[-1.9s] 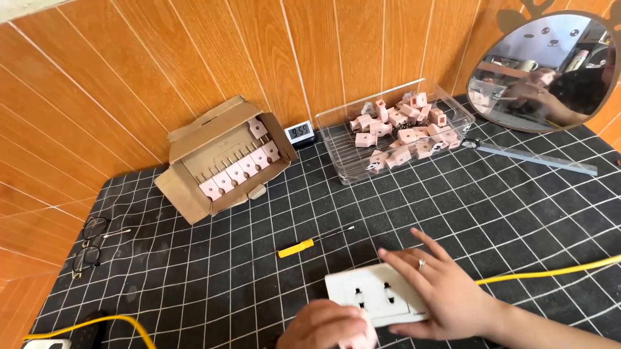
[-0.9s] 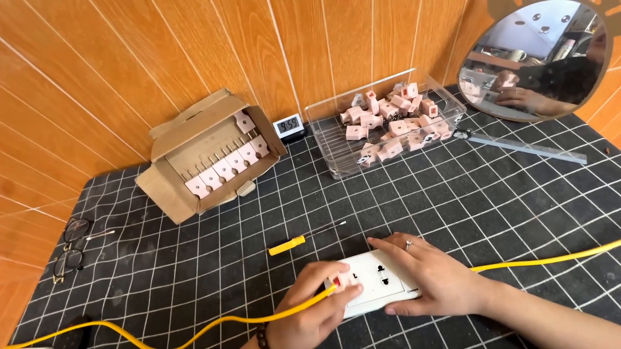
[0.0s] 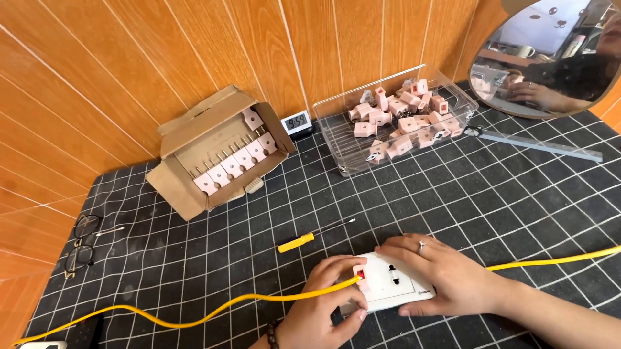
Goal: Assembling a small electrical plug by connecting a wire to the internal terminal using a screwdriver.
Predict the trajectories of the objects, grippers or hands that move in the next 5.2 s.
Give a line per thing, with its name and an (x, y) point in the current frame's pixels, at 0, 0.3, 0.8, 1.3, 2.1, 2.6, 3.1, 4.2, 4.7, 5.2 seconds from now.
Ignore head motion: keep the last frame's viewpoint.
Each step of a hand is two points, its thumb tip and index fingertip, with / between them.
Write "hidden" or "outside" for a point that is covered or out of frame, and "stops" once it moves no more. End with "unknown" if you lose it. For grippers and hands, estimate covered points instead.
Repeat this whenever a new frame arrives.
white socket box with yellow cord: (384, 281) (382, 277) (382, 279) (383, 279) (383, 280) (383, 279) (383, 280) (464, 172) (475, 179) (475, 179)
pink plug body: (361, 277) (362, 276) (362, 276) (362, 276) (362, 276) (362, 276) (362, 276) (346, 269) (376, 277) (396, 241)
loose yellow cable: (199, 322) (195, 321) (195, 321) (195, 321) (195, 321) (195, 321) (195, 321) (180, 297) (192, 304) (209, 296)
left hand: (364, 311)/(363, 311) (367, 311)/(348, 247) (368, 310)/(344, 241) (368, 308)/(342, 241) (367, 308)/(357, 252) (367, 309)/(358, 254) (367, 310)/(357, 256) (345, 276)/(339, 263) (337, 296)/(362, 286) (331, 276)/(333, 276)
right hand: (398, 316)/(378, 251) (405, 318)/(386, 231) (399, 311)/(385, 234) (400, 310)/(388, 229) (398, 310)/(377, 251) (397, 310)/(376, 251) (398, 311)/(377, 250) (453, 196)/(485, 169) (393, 271)/(373, 280) (404, 229)/(386, 230)

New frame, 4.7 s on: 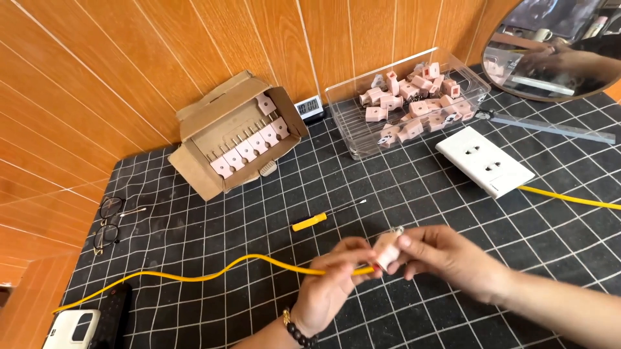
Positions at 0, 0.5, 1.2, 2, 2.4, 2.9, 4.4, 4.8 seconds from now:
pink plug body: (386, 251) (405, 219) (404, 217) (400, 213) (400, 216) (402, 220) (400, 227) (400, 226)
loose yellow cable: (213, 276) (228, 271) stops
yellow-handled screwdriver: (322, 217) (322, 217) (346, 233) stops
left hand: (350, 267)/(373, 258) (344, 249)/(346, 250) (344, 243)/(346, 225) (343, 243)/(356, 228) (339, 239)/(349, 232) (336, 237)/(348, 234) (336, 239)/(339, 220) (337, 239)/(342, 226)
right hand: (403, 246)/(383, 255) (413, 208)/(396, 210) (415, 203)/(391, 200) (409, 211)/(388, 200) (406, 226)/(394, 198) (406, 223)/(394, 201) (402, 231)/(392, 209) (404, 228)/(394, 207)

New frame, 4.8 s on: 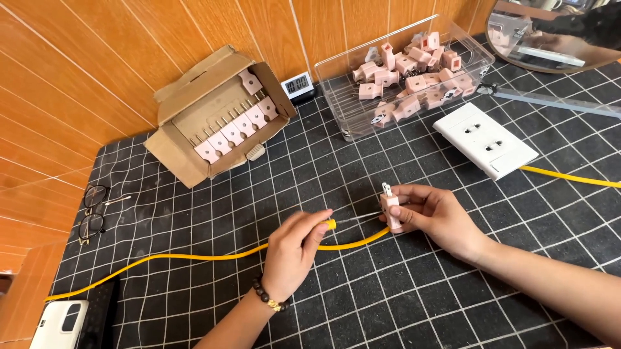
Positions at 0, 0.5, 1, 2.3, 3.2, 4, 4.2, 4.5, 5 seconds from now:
pink plug body: (392, 211) (392, 210) (393, 208) (393, 211) (394, 210) (400, 210) (400, 220) (401, 224) (414, 199)
yellow-handled screwdriver: (331, 224) (331, 229) (331, 225) (331, 227) (332, 226) (324, 216) (335, 232) (355, 268) (349, 268)
left hand: (324, 227)/(330, 212) (318, 228)/(328, 211) (327, 230)/(336, 215) (331, 235)/(328, 215) (327, 230)/(337, 221) (319, 222)/(325, 206) (342, 238)/(336, 219) (357, 260)/(361, 248) (352, 254)/(359, 246)
right hand: (395, 213)/(386, 191) (396, 214)/(386, 189) (395, 213)/(388, 191) (394, 216)/(387, 193) (395, 214)/(388, 192) (396, 207)/(390, 186) (391, 212)/(393, 213) (392, 204)/(378, 218) (415, 172)/(389, 177)

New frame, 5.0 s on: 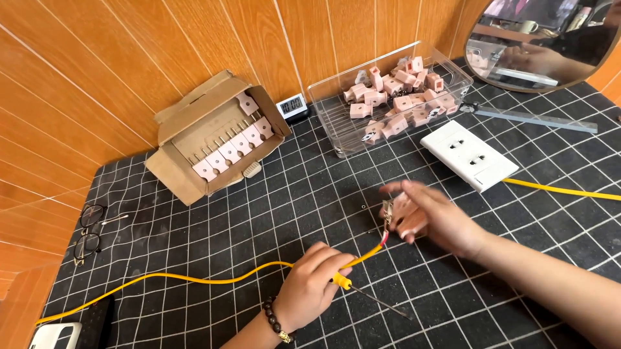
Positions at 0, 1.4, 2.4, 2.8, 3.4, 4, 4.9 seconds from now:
pink plug body: (405, 213) (436, 191) stops
loose yellow cable: (212, 281) (214, 276) (219, 271) (221, 270) (213, 275) stops
yellow-handled screwdriver: (344, 282) (334, 251) (331, 251) (328, 247) (336, 264) (345, 279) (326, 242)
left hand: (347, 269)/(354, 260) (338, 263)/(329, 226) (323, 255)/(327, 235) (317, 246)/(326, 235) (353, 274)/(341, 246) (349, 268)/(346, 265) (324, 244)/(327, 233)
right hand: (405, 187)/(381, 192) (388, 219)/(380, 205) (388, 227)/(382, 222) (388, 224)/(381, 218) (389, 219)/(382, 217) (393, 210)/(387, 197) (393, 221)/(384, 218)

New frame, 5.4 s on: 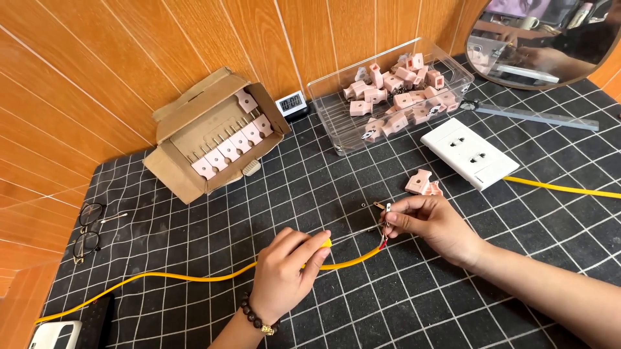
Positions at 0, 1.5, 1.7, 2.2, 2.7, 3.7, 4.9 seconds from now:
pink plug body: (434, 190) (434, 190) (434, 190) (434, 190) (434, 190) (419, 205) (383, 268)
loose yellow cable: (210, 279) (209, 278) (206, 279) (200, 262) (185, 234) stops
yellow-handled screwdriver: (327, 243) (337, 267) (337, 269) (309, 234) (357, 313) (342, 305) (343, 309)
metal plug prong: (386, 215) (386, 212) (386, 214) (383, 230) (378, 286) (365, 269) (372, 270)
left hand: (326, 248)/(328, 235) (339, 271)/(338, 254) (340, 260)/(333, 257) (309, 227)/(302, 212) (363, 282)/(369, 275) (350, 265)/(354, 265) (356, 269)/(360, 262)
right hand: (390, 219)/(383, 219) (393, 213)/(384, 205) (396, 207)/(386, 209) (384, 227)/(379, 229) (374, 284)/(366, 286) (418, 210)/(409, 199) (372, 287)/(379, 288)

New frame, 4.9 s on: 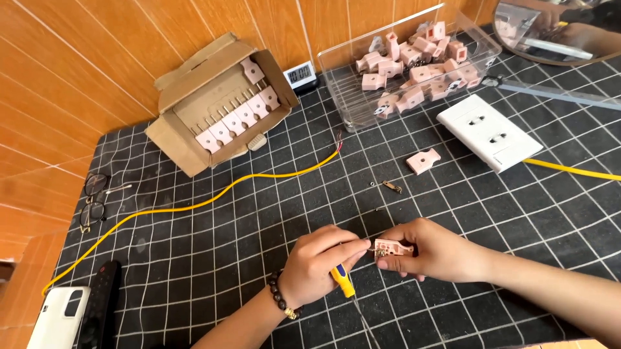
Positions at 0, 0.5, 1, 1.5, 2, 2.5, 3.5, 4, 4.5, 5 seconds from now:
pink plug body: (392, 249) (389, 249) (408, 192) (407, 196) (407, 200) (408, 201) (408, 199) (408, 198) (412, 199) (418, 186)
yellow-handled screwdriver: (347, 288) (353, 289) (332, 211) (347, 230) (348, 227) (347, 227) (350, 227) (343, 227) (346, 226) (338, 215)
metal plug prong: (378, 251) (377, 248) (398, 189) (398, 195) (396, 197) (396, 198) (397, 198) (397, 197) (398, 196) hidden
left hand: (362, 249)/(367, 242) (356, 245)/(367, 240) (328, 224)/(336, 210) (346, 239)/(347, 224) (346, 236)/(349, 224) (342, 237)/(343, 216) (349, 237)/(351, 219) (331, 221)/(349, 228) (336, 229)/(348, 220) (341, 223)/(344, 208)
right hand: (377, 268)/(385, 269) (374, 261)/(385, 275) (396, 199)/(392, 190) (399, 203)/(391, 197) (397, 206)/(411, 212) (396, 208)/(403, 214) (401, 206)/(415, 218) (397, 206)/(397, 209) (400, 205)/(403, 211) (414, 176)/(399, 182)

